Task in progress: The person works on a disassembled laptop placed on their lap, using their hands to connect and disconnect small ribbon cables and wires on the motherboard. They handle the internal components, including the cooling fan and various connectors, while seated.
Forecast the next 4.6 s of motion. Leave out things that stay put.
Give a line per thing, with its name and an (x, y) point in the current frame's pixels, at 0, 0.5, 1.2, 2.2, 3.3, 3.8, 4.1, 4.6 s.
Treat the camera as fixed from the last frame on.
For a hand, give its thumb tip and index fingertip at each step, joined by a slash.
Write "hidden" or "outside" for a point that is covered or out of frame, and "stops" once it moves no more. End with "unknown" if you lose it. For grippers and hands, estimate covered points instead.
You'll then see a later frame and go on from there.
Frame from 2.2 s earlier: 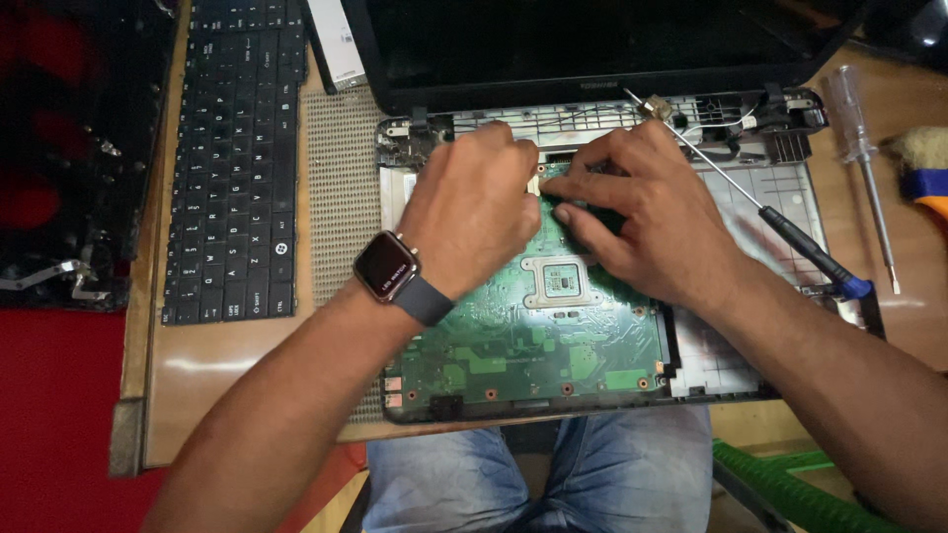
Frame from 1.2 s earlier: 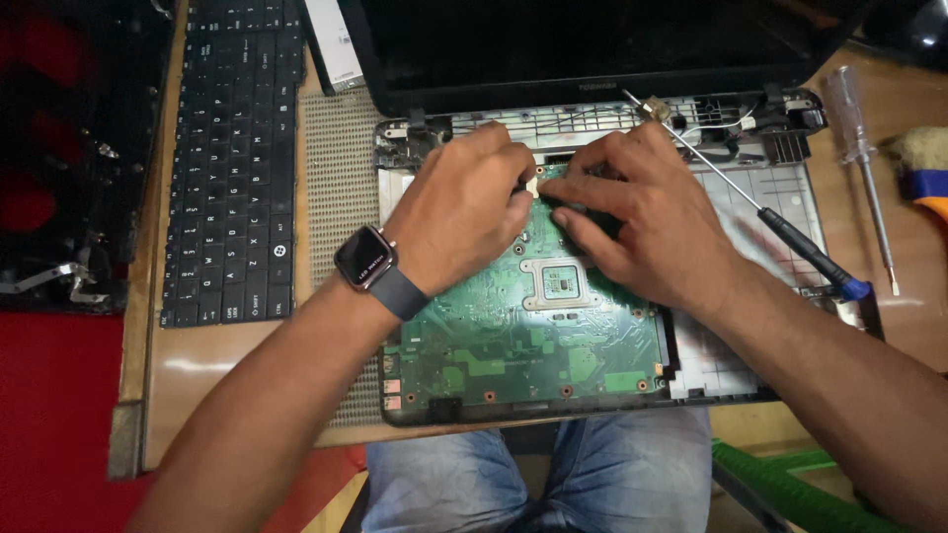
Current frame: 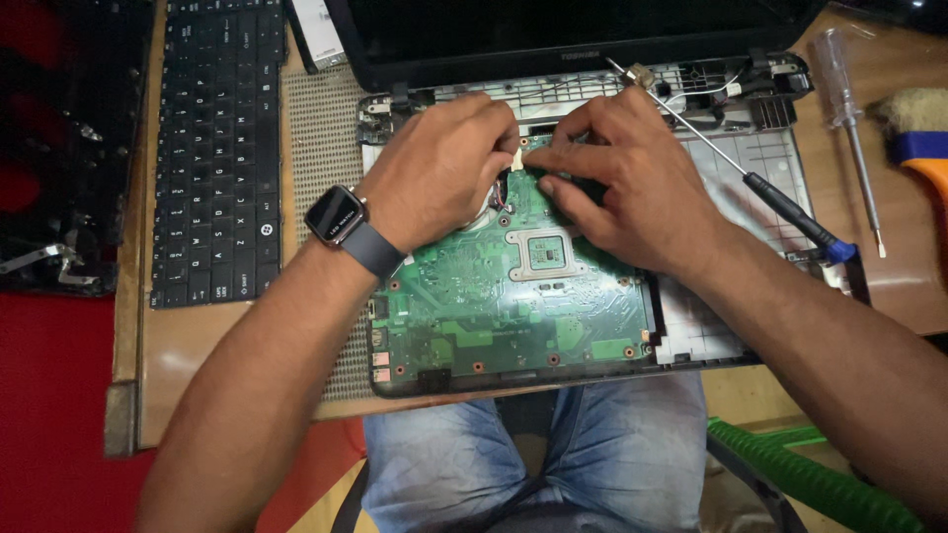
left hand: (507, 157)/(500, 156) (510, 159)/(500, 161) (507, 160)/(507, 159) (507, 158)/(507, 160) (498, 149)/(505, 159) (506, 153)/(501, 168) (478, 154)/(499, 167) (497, 154)/(513, 125)

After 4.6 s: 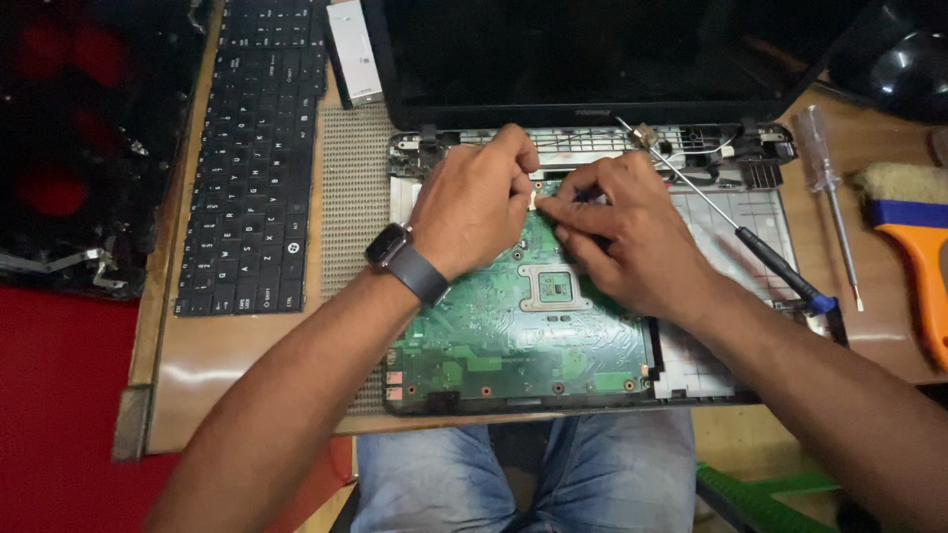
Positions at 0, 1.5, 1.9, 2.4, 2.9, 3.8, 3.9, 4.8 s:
left hand: (514, 194)/(531, 170) (495, 189)/(491, 151) (515, 181)/(506, 150) (508, 180)/(495, 149) (506, 182)/(497, 149) (538, 182)/(541, 186) (528, 180)/(542, 189) (546, 207)/(559, 198)
right hand: (561, 234)/(536, 203) (564, 208)/(558, 196) (534, 213)/(556, 202) (523, 204)/(551, 189) (524, 192)/(534, 188) (754, 231)/(760, 218) (757, 238)/(759, 217) (754, 243)/(761, 221)

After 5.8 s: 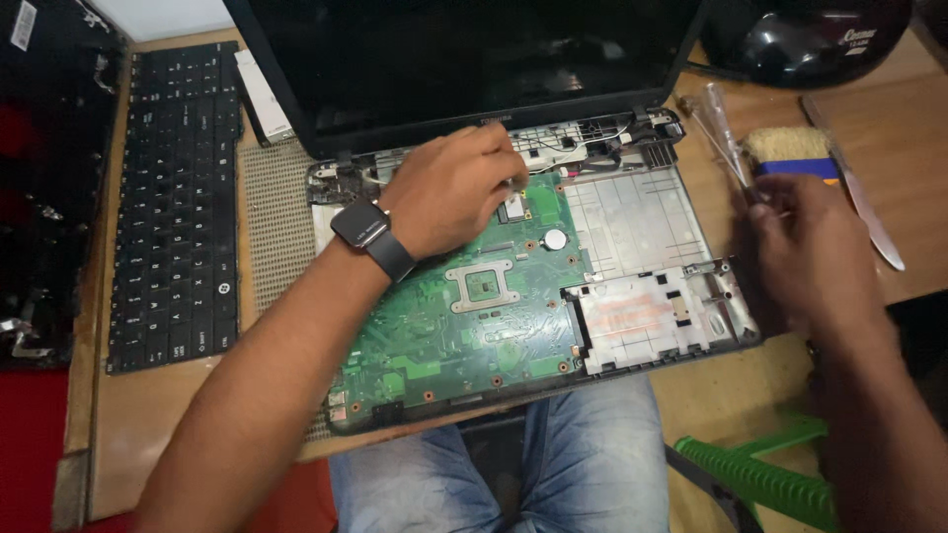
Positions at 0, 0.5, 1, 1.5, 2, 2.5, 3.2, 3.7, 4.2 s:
screwdriver with black and blue handle: (747, 191) (726, 196) stops
thin white antenna wire: (578, 145) (582, 149) (578, 149) (544, 162) (533, 149) (539, 157) (532, 167) (522, 182) (525, 192)
left hand: (508, 189)/(517, 184) (511, 202)/(517, 202) (499, 184)/(515, 186) (504, 170)/(514, 170) (503, 164)/(528, 163) (501, 175)/(518, 162) (512, 170)/(515, 172) (517, 181)/(519, 184) (521, 193)/(518, 189)
right hand: (762, 211)/(760, 188) (860, 163)/(844, 161) (835, 192)/(844, 181) (561, 172)/(558, 161) (543, 174)/(539, 145) (557, 157)/(555, 155) (535, 179)/(538, 162) (527, 192)/(531, 185) (533, 195)/(540, 186)

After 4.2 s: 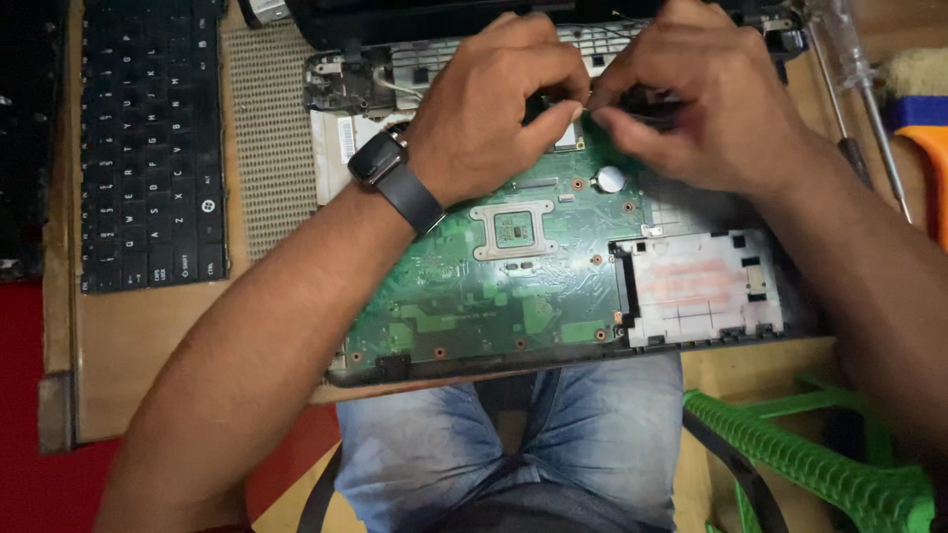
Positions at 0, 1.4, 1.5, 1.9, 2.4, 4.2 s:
thin white antenna wire: (587, 107) (584, 117) (584, 117) (584, 117) (588, 123) (641, 95)
left hand: (579, 109)/(576, 102) (556, 115)/(566, 114) (555, 116)/(566, 114) (559, 114)/(567, 115) (565, 125)/(573, 121) (533, 102)/(571, 75)
right hand: (594, 112)/(604, 101) (587, 120)/(601, 115) (589, 119)/(602, 117) (586, 119)/(600, 120) (594, 117)/(600, 120) outside

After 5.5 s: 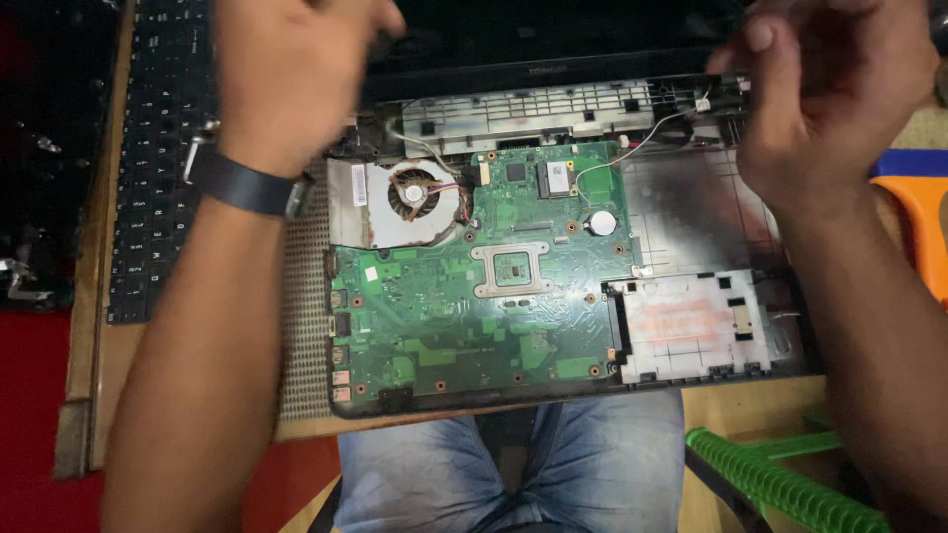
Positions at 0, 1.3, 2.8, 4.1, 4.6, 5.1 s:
thin black antenna wire: hidden (608, 95) (570, 122) (569, 181) (572, 225) (574, 217)
left hand: outside/(434, 8) (515, 90)/(518, 89) (523, 98)/(523, 94) (539, 181)/(532, 167) (533, 188)/(530, 191) (534, 184)/(525, 191)
right hand: (774, 6)/(801, 15) (594, 200)/(568, 180) (625, 126)/(611, 114) (589, 173)/(580, 165) (593, 176)/(585, 156) (614, 199)/(632, 195)

